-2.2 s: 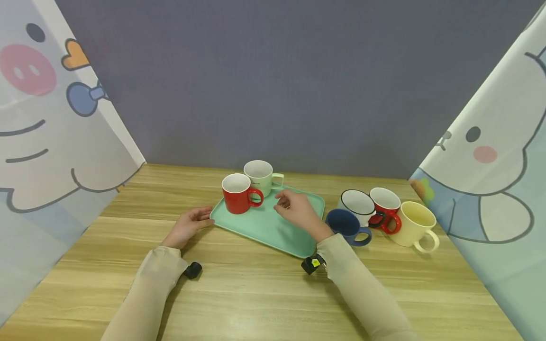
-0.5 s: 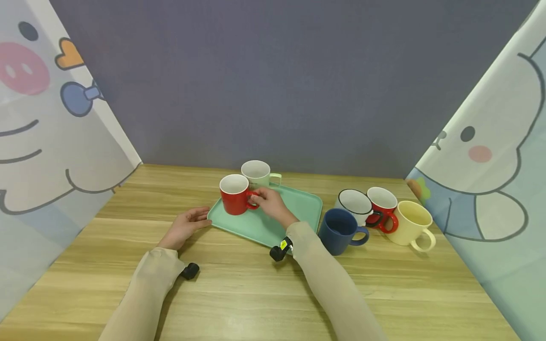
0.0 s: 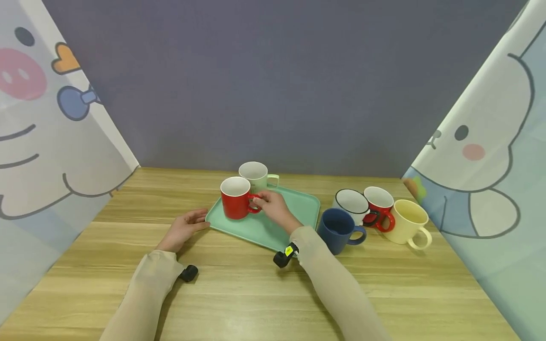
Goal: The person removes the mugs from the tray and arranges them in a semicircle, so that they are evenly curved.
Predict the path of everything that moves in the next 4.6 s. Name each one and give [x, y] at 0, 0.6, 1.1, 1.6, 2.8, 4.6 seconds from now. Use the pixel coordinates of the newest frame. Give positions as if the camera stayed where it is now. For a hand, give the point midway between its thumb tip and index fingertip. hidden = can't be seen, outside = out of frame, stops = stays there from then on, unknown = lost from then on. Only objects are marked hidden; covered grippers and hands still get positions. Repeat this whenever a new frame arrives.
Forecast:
large red mug with white interior: [236, 198] [246, 195] [263, 191] [301, 185] [394, 192] [453, 244]
right hand: [250, 202] [262, 199] [282, 196] [323, 192] [422, 207] [485, 264]

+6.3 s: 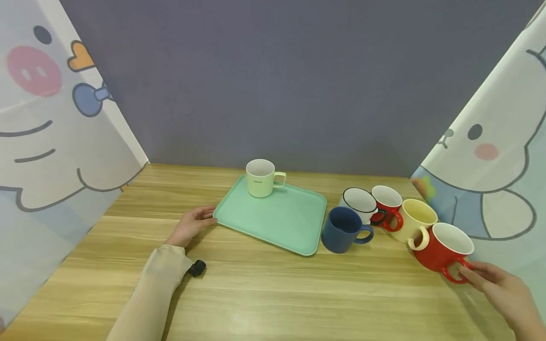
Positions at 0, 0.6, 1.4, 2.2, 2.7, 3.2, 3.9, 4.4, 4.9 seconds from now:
right hand: [472, 271] [473, 231] [364, 193] [298, 182] [284, 176] [281, 172] [275, 181] [273, 182] [273, 175]

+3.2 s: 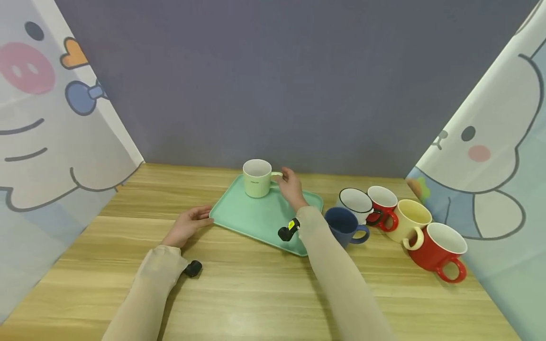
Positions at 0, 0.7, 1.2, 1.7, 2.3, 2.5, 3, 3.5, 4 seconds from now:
pale green mug: [258, 178] [255, 178] [255, 178] [255, 174] [263, 169] [271, 167] [293, 170] [319, 175] [355, 187]
right hand: [278, 172] [272, 181] [269, 182] [269, 175] [285, 171] [293, 170] [321, 174] [349, 183] [391, 201]

